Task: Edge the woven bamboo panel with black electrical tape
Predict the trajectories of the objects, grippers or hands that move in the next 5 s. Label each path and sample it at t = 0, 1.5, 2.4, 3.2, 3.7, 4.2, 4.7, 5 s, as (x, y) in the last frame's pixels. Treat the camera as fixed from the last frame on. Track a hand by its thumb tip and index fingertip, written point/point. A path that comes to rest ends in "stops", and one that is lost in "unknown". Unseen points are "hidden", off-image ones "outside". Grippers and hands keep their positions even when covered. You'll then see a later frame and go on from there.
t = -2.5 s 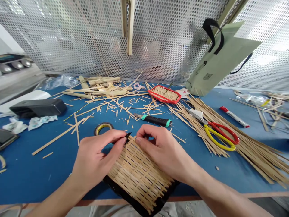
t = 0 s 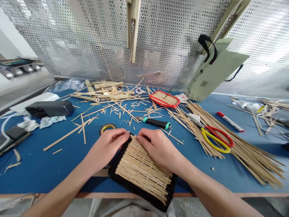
roll of black electrical tape: (107, 128) (123, 135) (131, 140) (127, 145) (135, 145) (133, 149) (137, 147) (136, 149)
left hand: (131, 133)/(127, 145) (118, 139)/(122, 138) (127, 146)/(127, 139) (129, 148)/(129, 142) (127, 143)/(128, 142) (127, 148)/(130, 143) (124, 148)/(130, 143) (127, 148)/(129, 150)
right hand: (138, 136)/(139, 145) (134, 139)/(129, 123) (136, 146)/(134, 140) (134, 148)/(132, 146) (133, 156)/(137, 147) (131, 173)/(135, 154) (127, 163)/(136, 150) (125, 170)/(134, 155)

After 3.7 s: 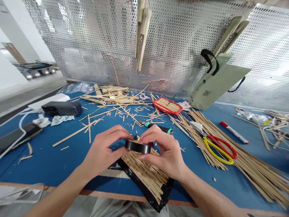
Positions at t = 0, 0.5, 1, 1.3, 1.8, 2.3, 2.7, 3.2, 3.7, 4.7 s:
roll of black electrical tape: (138, 146) (135, 150) (139, 148) (138, 151) (138, 152) (136, 150) (148, 129) (147, 136) (147, 137) (152, 131)
left hand: (130, 144)/(131, 143) (129, 149)/(133, 145) (127, 148)/(133, 144) (129, 149)/(132, 151) (126, 148)/(130, 152) (124, 144)/(129, 150) (137, 124)/(142, 128) (136, 130)/(143, 134) (136, 129)/(143, 135) (142, 129)/(145, 131)
right hand: (135, 156)/(139, 148) (133, 171)/(138, 154) (129, 163)/(138, 152) (126, 169)/(136, 155) (126, 169)/(135, 155) (124, 168)/(135, 156) (136, 139)/(147, 136) (137, 147)/(147, 142) (138, 148)/(146, 144) (145, 135)/(150, 138)

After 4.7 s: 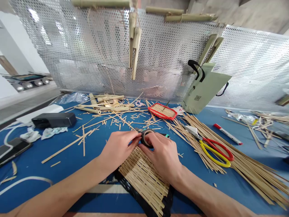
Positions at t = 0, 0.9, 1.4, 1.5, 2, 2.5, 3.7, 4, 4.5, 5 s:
roll of black electrical tape: (148, 139) (143, 137) (154, 138) (155, 137) (148, 143) (148, 149) (156, 138) (158, 138) (159, 138) (154, 139)
left hand: (139, 137)/(142, 139) (132, 136)/(132, 139) (129, 134)/(128, 136) (128, 134)/(127, 136) (131, 135)/(132, 139) (132, 140)/(133, 141) (131, 136)/(134, 140) (134, 152)/(132, 147) (140, 148)/(137, 138) (146, 149)/(141, 144)
right hand: (142, 143)/(147, 146) (141, 144)/(146, 142) (148, 142)/(153, 142) (149, 139)/(154, 142) (149, 137)/(143, 144) (150, 139)/(140, 143) (148, 139)/(146, 141) (151, 140)/(150, 143) (151, 139)/(148, 140) (148, 138)/(145, 139)

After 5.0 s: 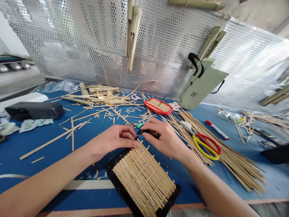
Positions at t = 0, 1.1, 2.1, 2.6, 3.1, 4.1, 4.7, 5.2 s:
woven bamboo panel with black edging: (141, 180) (141, 187) (142, 180) (143, 174) (136, 160) (131, 172) stops
roll of black electrical tape: (150, 133) (152, 132) (151, 136) (153, 133) (154, 124) (154, 138) (158, 134) (161, 131)
left hand: (142, 144)/(136, 139) (140, 157)/(137, 148) (140, 138)/(139, 132) (139, 135)/(138, 129) (125, 121)/(121, 115) (139, 140)/(138, 137) (136, 143)/(136, 138) (99, 132)/(105, 127)
right hand: (144, 133)/(141, 134) (146, 132)/(143, 133) (143, 135)/(138, 134) (145, 133)/(139, 133) (150, 122)/(147, 126) (143, 144)/(138, 137) (148, 140)/(143, 134) (153, 132)/(147, 128)

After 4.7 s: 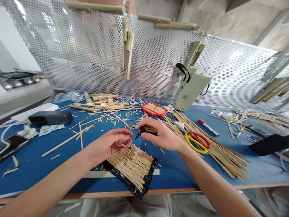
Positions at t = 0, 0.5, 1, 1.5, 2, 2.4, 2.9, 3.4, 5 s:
roll of black electrical tape: (149, 130) (151, 128) (147, 130) (144, 131) (149, 135) (148, 136) (157, 135) (147, 144) (145, 147)
left hand: (132, 137)/(133, 135) (103, 132)/(108, 129) (135, 129)/(138, 131) (132, 132)/(129, 132) (130, 131)/(129, 133) (126, 129)/(125, 132) (120, 124)/(120, 129) (121, 134)/(120, 139) (123, 145)/(120, 142)
right hand: (141, 135)/(137, 131) (144, 129)/(141, 126) (139, 132)/(137, 131) (137, 137)/(138, 132) (142, 140)/(141, 127) (144, 131)/(144, 129) (150, 136)/(147, 135) (141, 144)/(143, 149) (141, 146)/(144, 152)

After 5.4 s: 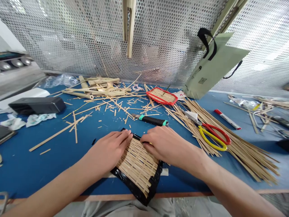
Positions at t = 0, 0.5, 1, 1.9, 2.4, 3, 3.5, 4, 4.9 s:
woven bamboo panel with black edging: (135, 163) (137, 163) (138, 163) (130, 161) (130, 161) (128, 159) stops
roll of black electrical tape: (151, 143) (159, 150) (167, 158) (166, 159) hidden hidden (173, 164) (176, 165) (183, 163)
left hand: (126, 146)/(133, 137) (135, 157)/(135, 137) (135, 157)/(138, 138) (149, 166)/(147, 146) (149, 167)/(151, 147) (151, 167)/(153, 152) (159, 174)/(160, 155) (160, 174)/(162, 157) (166, 182)/(162, 156)

